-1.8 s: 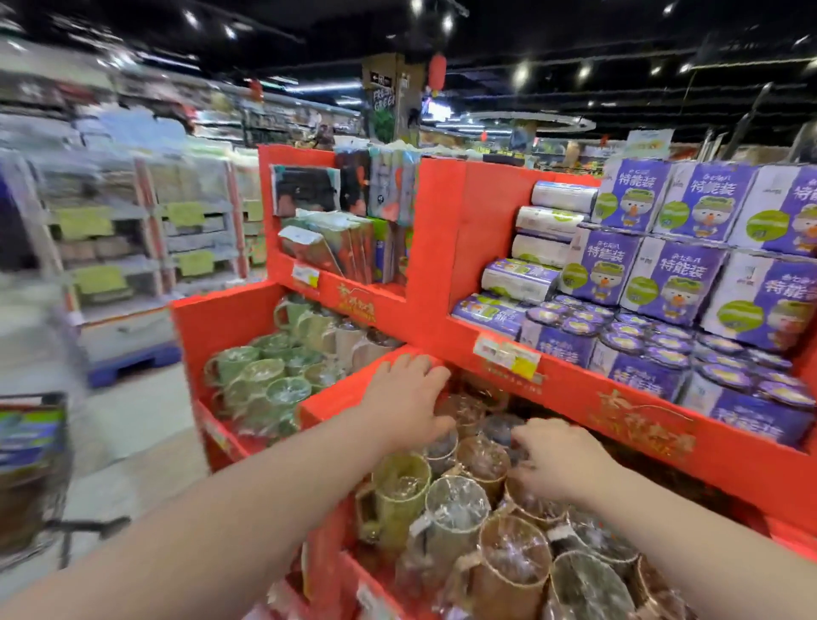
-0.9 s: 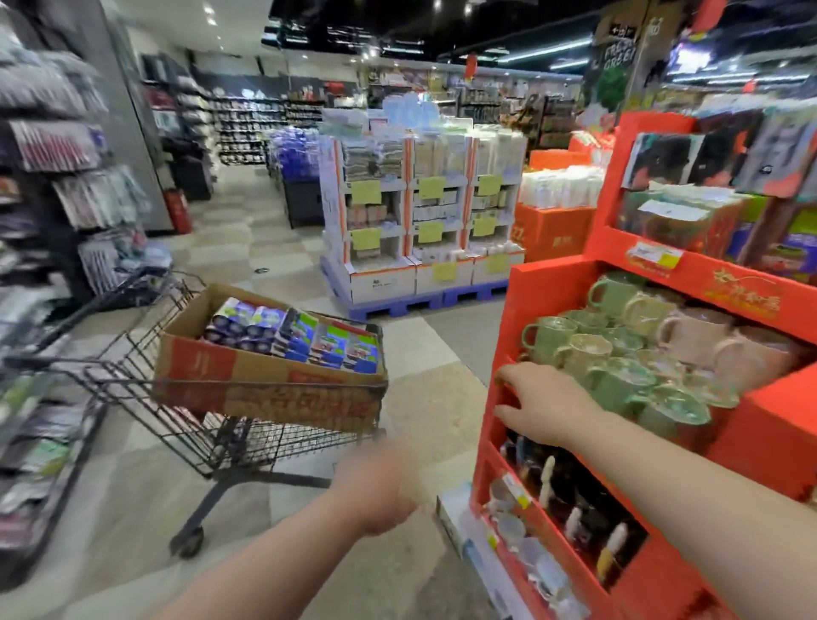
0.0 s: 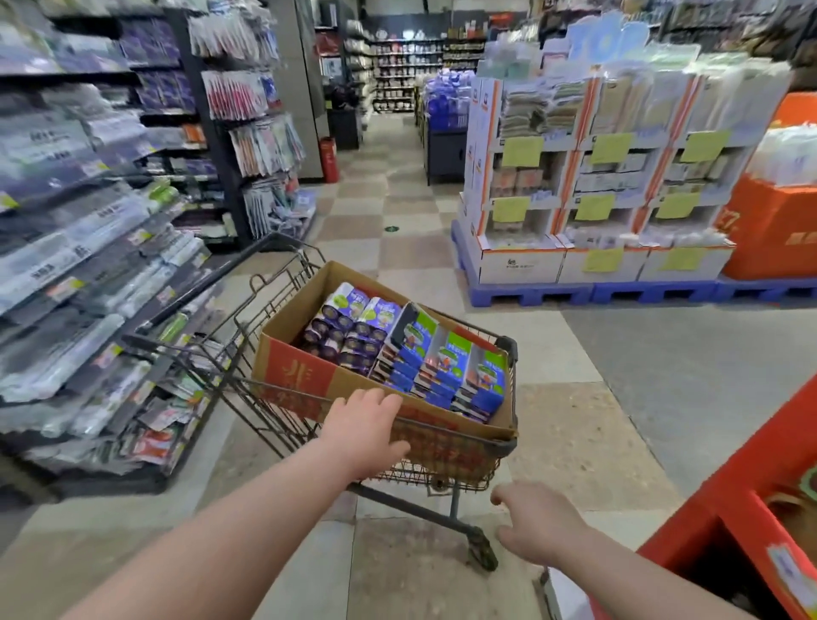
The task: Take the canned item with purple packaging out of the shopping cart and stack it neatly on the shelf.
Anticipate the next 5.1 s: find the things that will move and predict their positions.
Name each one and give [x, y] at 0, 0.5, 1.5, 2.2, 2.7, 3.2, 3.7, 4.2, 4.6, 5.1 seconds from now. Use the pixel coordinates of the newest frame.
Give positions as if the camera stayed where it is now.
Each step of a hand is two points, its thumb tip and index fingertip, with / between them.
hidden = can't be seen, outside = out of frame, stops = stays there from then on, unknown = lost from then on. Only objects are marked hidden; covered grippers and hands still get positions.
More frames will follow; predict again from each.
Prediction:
purple twin-roll pack: hidden hidden [397, 396] [393, 419] [390, 427] [410, 406] [424, 356] [478, 391] [632, 581] hidden
purple twin-roll pack: hidden [444, 389] [462, 417] [455, 439] [452, 431] [462, 408] [476, 378] [527, 437] outside hidden
left hand: [410, 439]/[399, 397] [383, 403]/[380, 377] [395, 394]/[389, 386] [393, 415]/[375, 412] [399, 425]/[386, 431] [414, 400]/[410, 407] [428, 346]/[424, 354] [476, 390]/[485, 388] [635, 583]/[650, 583] unknown
right hand: [495, 523]/[491, 499] [449, 395]/[454, 383] [467, 419]/[474, 424] [455, 436]/[472, 445] [449, 428]/[454, 436] [461, 402]/[459, 411] [475, 377]/[483, 385] [531, 429]/[543, 444] outside unknown

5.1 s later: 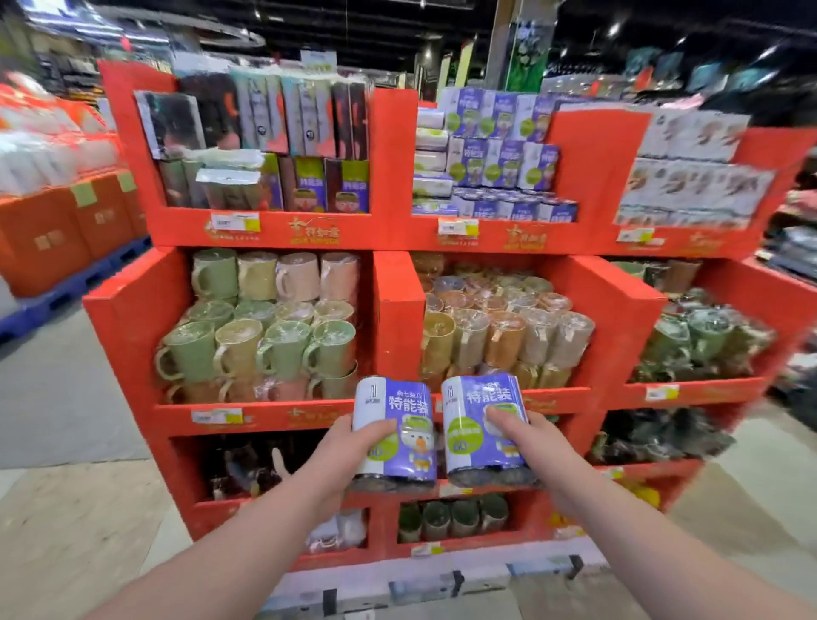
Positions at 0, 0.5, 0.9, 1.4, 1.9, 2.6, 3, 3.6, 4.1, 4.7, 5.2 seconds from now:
purple twin-roll pack: [394, 431] [485, 314] [467, 237] [427, 202] [433, 193] [476, 169] [523, 162] [513, 164] [525, 156] hidden hidden
purple twin-roll pack: [485, 426] [554, 321] [525, 247] [499, 165] [472, 169] [469, 166] [469, 166] [469, 166] [469, 166] [469, 166] hidden
left hand: [398, 426]/[397, 419] [482, 314]/[488, 310] [465, 240]/[470, 239] [420, 201]/[418, 201] [424, 194]/[421, 193] [475, 170]/[465, 169] [488, 210]/[485, 193] [484, 209]/[484, 191] [462, 219]/[452, 198] [354, 293]/[327, 267] [205, 561]/[146, 551]
right hand: [483, 407]/[484, 415] [555, 307]/[546, 319] [529, 228]/[521, 245] [500, 157]/[506, 160] [474, 170]/[484, 163] [480, 161]/[480, 171] [521, 171]/[525, 162] [509, 179]/[523, 167] [496, 183]/[494, 169] [394, 283]/[377, 270] [193, 380]/[154, 351]

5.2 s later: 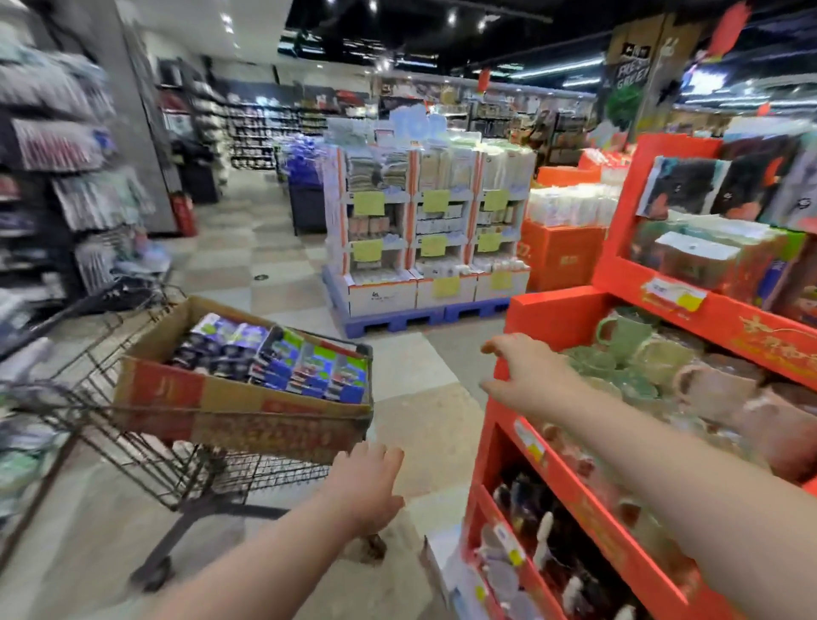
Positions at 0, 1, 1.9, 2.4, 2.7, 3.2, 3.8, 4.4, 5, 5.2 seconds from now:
purple twin-roll pack: hidden hidden [296, 392] [300, 427] [299, 443] [292, 447] [302, 418] [353, 373] [451, 467] [506, 551]
purple twin-roll pack: hidden hidden [322, 394] [330, 432] [331, 447] [327, 452] [336, 414] [379, 368] [476, 502] outside
left hand: [404, 493]/[397, 452] [293, 359]/[286, 337] [289, 385]/[289, 376] [289, 422]/[283, 423] [296, 435]/[290, 441] [298, 434]/[279, 445] [306, 405]/[303, 416] [351, 368]/[354, 363] [449, 457]/[458, 447] [502, 539]/[515, 533]
right hand: [477, 378]/[479, 344] [352, 411]/[347, 406] [334, 391]/[341, 391] [334, 430]/[341, 436] [321, 441]/[345, 447] [321, 446]/[347, 451] [326, 400]/[345, 415] [374, 370]/[387, 369] [473, 504]/[491, 511] outside

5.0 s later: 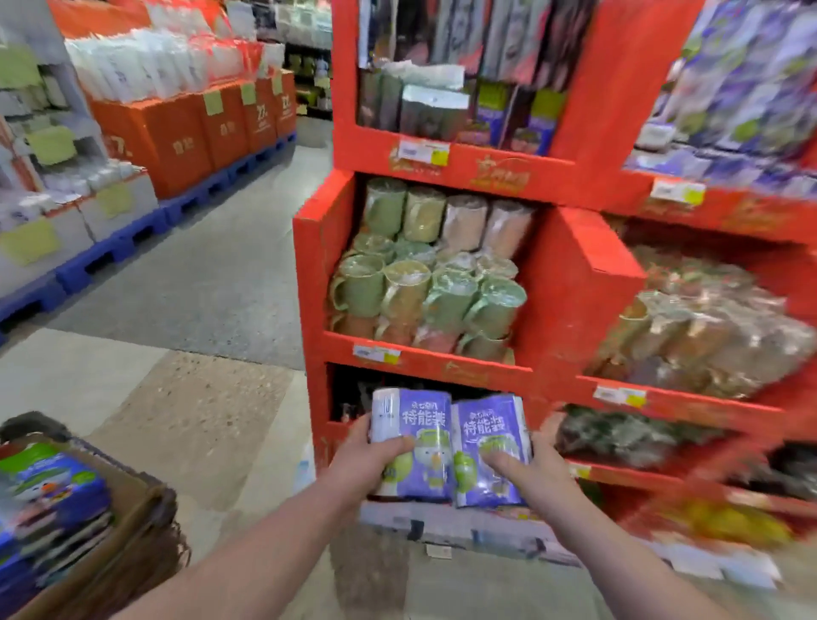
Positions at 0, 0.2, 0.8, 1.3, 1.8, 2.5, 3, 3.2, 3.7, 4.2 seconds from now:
purple twin-roll pack: [411, 444] [541, 460] [746, 392] [762, 274] [739, 196] [782, 154] [778, 137] [765, 136] [778, 122] [745, 110]
purple twin-roll pack: [490, 450] [641, 480] outside outside outside outside outside outside outside outside
left hand: [417, 439]/[400, 420] [561, 456]/[523, 437] [756, 381]/[729, 373] [765, 265]/[759, 265] [734, 190]/[724, 191] [771, 145]/[749, 145] [762, 130]/[744, 129] [748, 129]/[731, 130] [755, 122]/[743, 115] [711, 173]/[704, 151]
right hand: [481, 453]/[496, 442] [631, 483]/[641, 477] outside outside outside outside outside outside [781, 109]/[764, 93] [735, 113]/[747, 72]

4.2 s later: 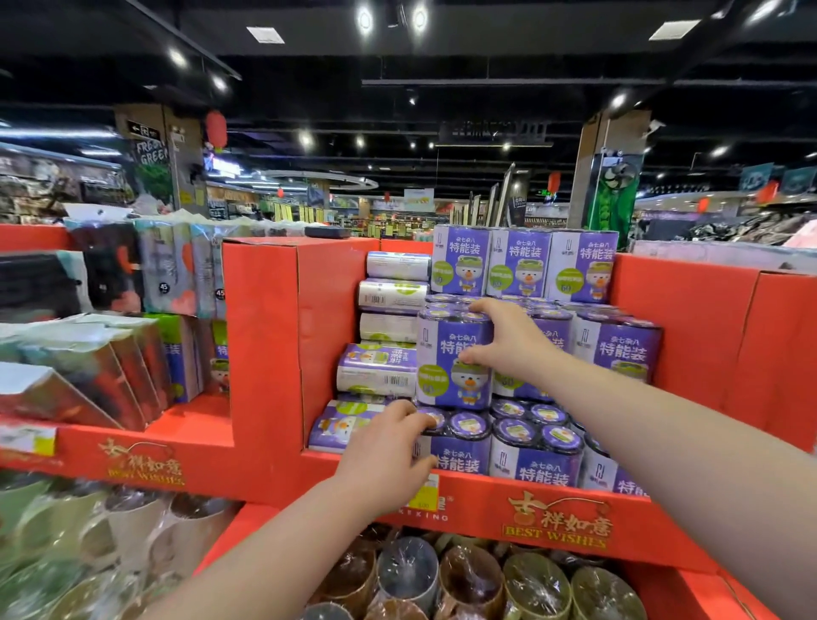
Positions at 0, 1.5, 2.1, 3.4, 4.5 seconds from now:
purple twin-roll pack: [454, 358] [424, 370] stops
left hand: [437, 449]/[436, 409] outside unknown
right hand: [454, 358]/[468, 303] outside unknown

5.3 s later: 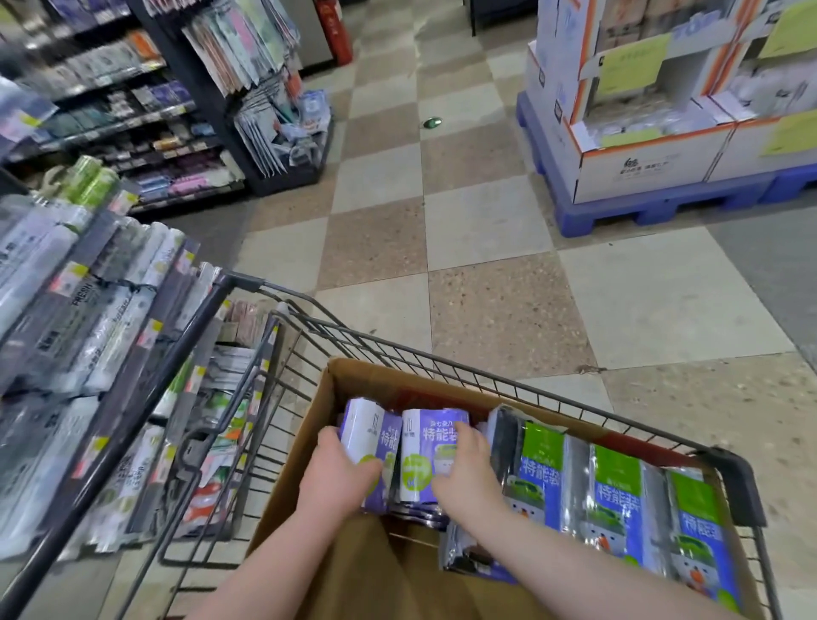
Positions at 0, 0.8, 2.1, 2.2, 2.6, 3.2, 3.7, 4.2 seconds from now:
purple twin-roll pack: [370, 450] [401, 494] hidden hidden hidden hidden hidden hidden
purple twin-roll pack: [434, 455] [500, 506] hidden hidden hidden hidden hidden hidden
left hand: [378, 459]/[344, 439] [416, 493]/[389, 470] unknown
right hand: [440, 469]/[457, 419] [494, 504]/[530, 472] unknown

